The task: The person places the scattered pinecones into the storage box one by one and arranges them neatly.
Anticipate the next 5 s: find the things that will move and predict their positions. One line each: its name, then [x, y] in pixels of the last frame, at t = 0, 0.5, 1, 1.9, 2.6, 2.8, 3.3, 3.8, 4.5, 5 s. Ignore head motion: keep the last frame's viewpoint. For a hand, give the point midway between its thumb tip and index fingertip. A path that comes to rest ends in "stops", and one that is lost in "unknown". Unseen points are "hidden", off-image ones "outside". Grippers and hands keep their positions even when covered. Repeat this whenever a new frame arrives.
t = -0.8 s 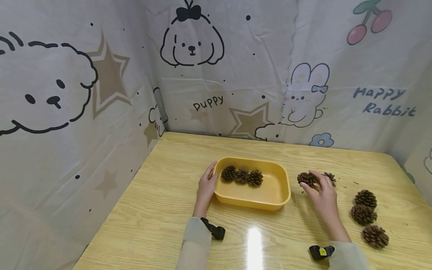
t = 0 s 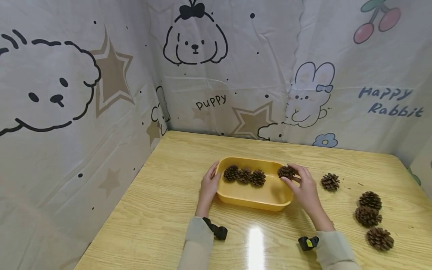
brown pinecone: [286, 173] [277, 174] [272, 176] [270, 180] [270, 181] stops
right hand: [283, 170] [273, 172] [269, 173] [266, 176] [266, 177] [267, 176] [283, 168] [304, 167] [327, 170] [327, 174]

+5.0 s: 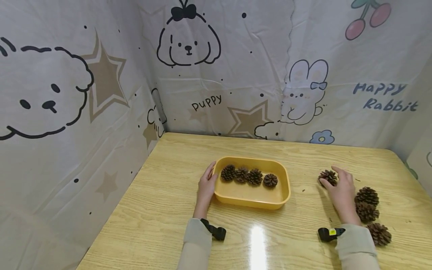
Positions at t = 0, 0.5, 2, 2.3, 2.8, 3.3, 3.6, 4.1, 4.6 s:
brown pinecone: [328, 178] [328, 178] [309, 172] [303, 171] [293, 168] [279, 169] [269, 172] [254, 176] [242, 180]
right hand: [324, 171] [324, 173] [305, 168] [300, 168] [290, 166] [276, 168] [266, 170] [251, 174] [239, 178]

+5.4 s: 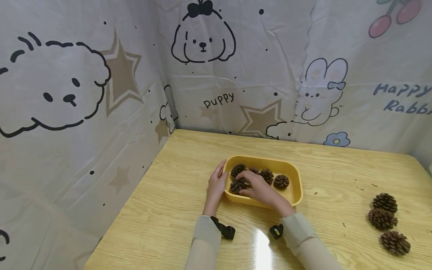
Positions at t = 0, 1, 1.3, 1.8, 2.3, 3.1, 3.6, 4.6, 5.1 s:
right hand: [236, 184] [235, 185] [239, 183] [258, 180] [278, 180] [322, 192] [354, 207] [385, 227] [384, 228]

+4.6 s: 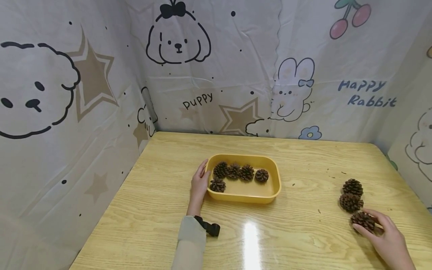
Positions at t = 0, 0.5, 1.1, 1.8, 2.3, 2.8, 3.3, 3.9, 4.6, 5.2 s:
brown pinecone: [363, 221] [362, 221] [341, 207] [310, 192] [291, 183] [273, 179] [255, 179] [241, 181] [233, 184] [231, 185]
right hand: [354, 210] [353, 211] [332, 200] [304, 188] [286, 181] [268, 177] [251, 178] [235, 180] [227, 184] [226, 184]

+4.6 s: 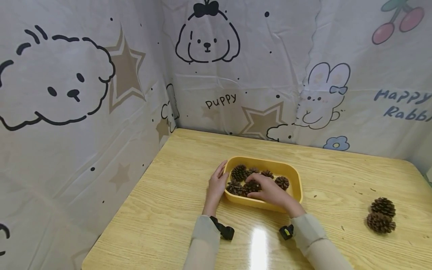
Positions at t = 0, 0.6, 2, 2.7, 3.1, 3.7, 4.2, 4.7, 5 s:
right hand: [245, 187] [244, 187] [286, 185] [327, 193] [351, 199] [378, 208] [377, 213] stops

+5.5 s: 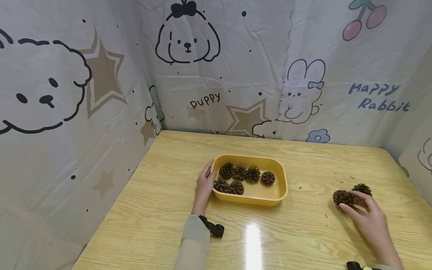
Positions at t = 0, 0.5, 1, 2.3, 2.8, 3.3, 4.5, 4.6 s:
brown pinecone: [344, 199] [326, 190] [307, 184] [263, 181] [256, 185] [252, 188] stops
right hand: [340, 194] [323, 187] [306, 182] [262, 179] [253, 184] [249, 186] [250, 185] [252, 184]

